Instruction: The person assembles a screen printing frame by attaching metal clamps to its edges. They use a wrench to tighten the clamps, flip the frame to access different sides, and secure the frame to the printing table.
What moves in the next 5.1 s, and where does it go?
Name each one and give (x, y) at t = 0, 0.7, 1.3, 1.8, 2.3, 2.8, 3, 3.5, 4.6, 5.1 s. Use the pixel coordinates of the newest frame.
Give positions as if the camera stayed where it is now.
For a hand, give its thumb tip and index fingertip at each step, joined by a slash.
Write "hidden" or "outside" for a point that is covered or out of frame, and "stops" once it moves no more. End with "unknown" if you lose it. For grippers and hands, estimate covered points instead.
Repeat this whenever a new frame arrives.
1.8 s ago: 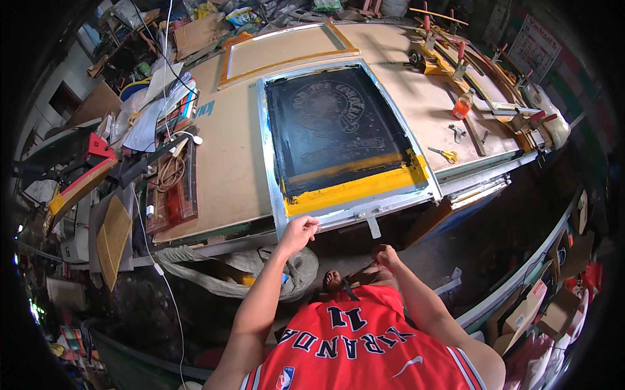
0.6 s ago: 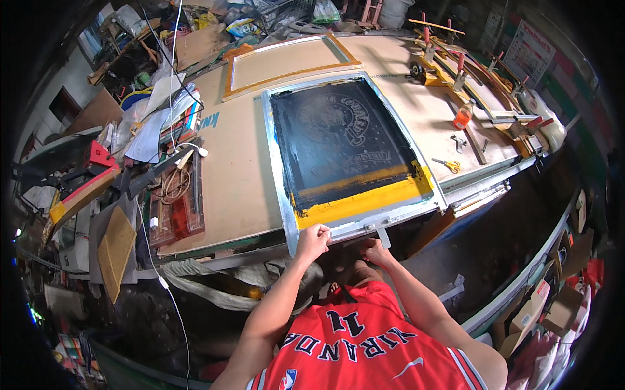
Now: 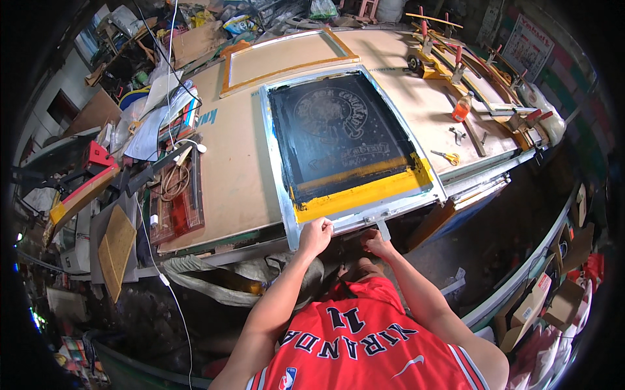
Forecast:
metal wrench: hidden hidden (369, 264) (361, 269) hidden hidden hidden hidden (372, 224) (372, 214)
left hand: (331, 226)/(330, 226) (337, 262)/(340, 260) (302, 273)/(303, 268) (287, 281)/(288, 280) (296, 277)/(297, 277) (302, 273)/(302, 273) (306, 272)/(305, 273) (310, 275)/(309, 274) (358, 227)/(358, 222) (352, 225)/(352, 213)
right hand: (364, 241)/(360, 240) (366, 250)/(363, 249) (372, 257)/(369, 256) (369, 262)/(367, 259) (356, 241)/(356, 239) (362, 236)/(360, 228) (370, 236)/(366, 228) (366, 246)/(368, 247) (389, 225)/(387, 226) (388, 206)/(385, 204)

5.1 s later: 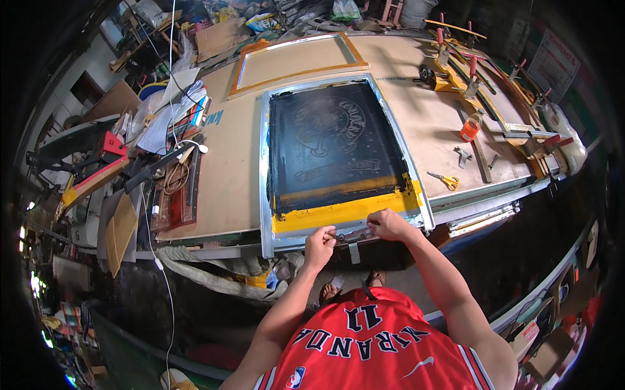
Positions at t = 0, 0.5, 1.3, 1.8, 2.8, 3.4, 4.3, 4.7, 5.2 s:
metal wrench: (353, 232) (352, 232) (355, 218) (355, 217) (358, 211) (349, 209) (329, 247) (347, 246) (359, 205)
left hand: (332, 240)/(334, 228) (325, 237)/(329, 228) (358, 224)/(351, 215) (357, 224)/(349, 207) (357, 222)/(344, 201) (349, 216)/(331, 192) (320, 254)/(323, 258) (352, 265)/(359, 266) (334, 240)/(335, 233)
right hand: (370, 227)/(369, 224) (364, 225)/(366, 222) (353, 192)/(352, 198) (351, 187)/(355, 197) (391, 170)/(378, 172) (357, 176)/(358, 178) (352, 198)/(357, 196) (346, 255)/(355, 260) (366, 207)/(366, 207)

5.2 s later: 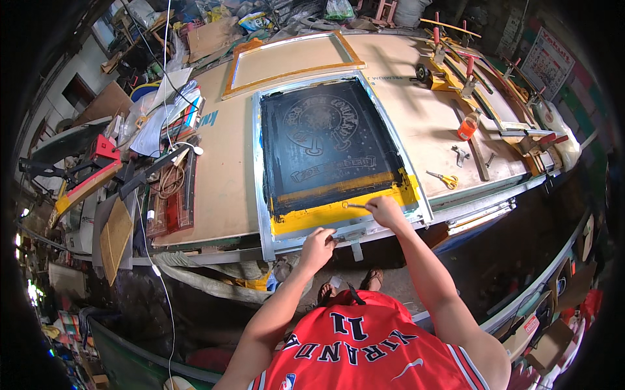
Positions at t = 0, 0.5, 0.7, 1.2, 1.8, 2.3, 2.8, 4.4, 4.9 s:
metal wrench: (358, 206) (356, 190) stops
right hand: (366, 207)/(366, 207) (360, 230)/(369, 233) (349, 251)/(362, 252) (350, 250)/(360, 255) (352, 249)/(361, 254) (352, 248)/(360, 254) (351, 248)/(361, 255) (355, 251)/(364, 244) (355, 247)/(363, 243)

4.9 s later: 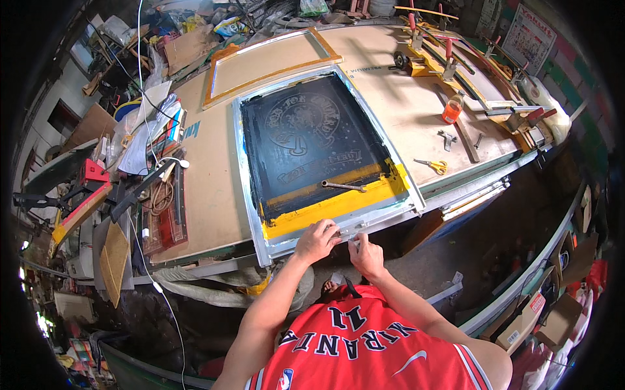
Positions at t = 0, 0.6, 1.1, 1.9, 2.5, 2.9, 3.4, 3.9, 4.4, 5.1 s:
T-shaped metal bracket: (351, 236) (350, 233) (351, 234) (355, 233) (355, 231) (356, 231) (357, 232) (361, 228) stops
right hand: (349, 244)/(357, 239) (351, 242)/(359, 238) (352, 241)/(362, 234) (355, 240)/(364, 237) (355, 240)/(364, 236) (356, 239)/(365, 237) (357, 239)/(365, 238) (361, 236)/(370, 237) (366, 233)/(374, 237) (364, 235)/(372, 242)

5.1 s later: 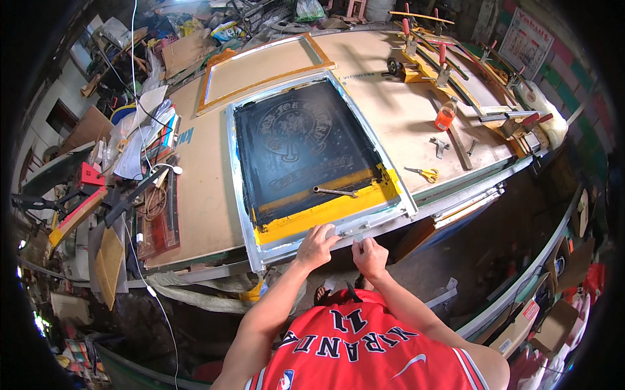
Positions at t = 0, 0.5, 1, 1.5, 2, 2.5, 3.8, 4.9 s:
left hand: (329, 246)/(336, 239) (326, 248)/(339, 238) (330, 246)/(340, 238) (337, 246)/(343, 236) (339, 243)/(342, 237) (349, 237)/(348, 232) (342, 241)/(343, 236) (350, 238)/(353, 230)
right hand: (353, 243)/(361, 251) (355, 243)/(364, 252) (359, 241)/(367, 251) (359, 241)/(367, 250) (357, 240)/(364, 246) (367, 230)/(365, 222) (356, 242)/(366, 241) (371, 232)/(364, 223)

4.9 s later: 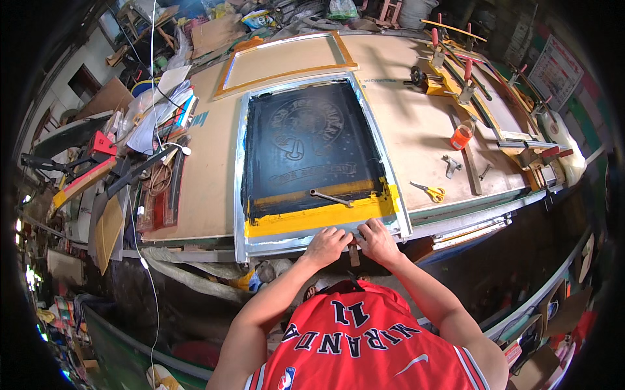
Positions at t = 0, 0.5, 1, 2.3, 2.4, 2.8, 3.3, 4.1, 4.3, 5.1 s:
T-shaped metal bracket: (353, 247) (353, 247) (353, 247) (353, 247) (353, 247) (353, 247) (353, 247) (350, 232) (341, 217) (323, 199)
small metal nut: hidden hidden hidden (338, 235) (339, 234) (340, 235) (332, 209) (334, 214) stops
small metal nut: hidden hidden hidden (360, 235) (361, 235) (359, 234) (360, 212) stops
left hand: (342, 245)/(347, 238) (342, 245)/(339, 239) (341, 248)/(342, 243) (342, 239)/(336, 238) (343, 239)/(337, 237) (344, 237)/(337, 235) (333, 218)/(333, 205) (336, 227)/(338, 227) (327, 214)/(330, 215) (323, 217)/(319, 214)
right hand: (364, 243)/(359, 233) (365, 246)/(359, 237) (362, 245)/(357, 239) (369, 249)/(359, 242) (370, 249)/(359, 242) (368, 246)/(360, 240) (362, 218)/(364, 214) (353, 248)/(361, 235) (362, 232)/(364, 229) (372, 237)/(377, 240)

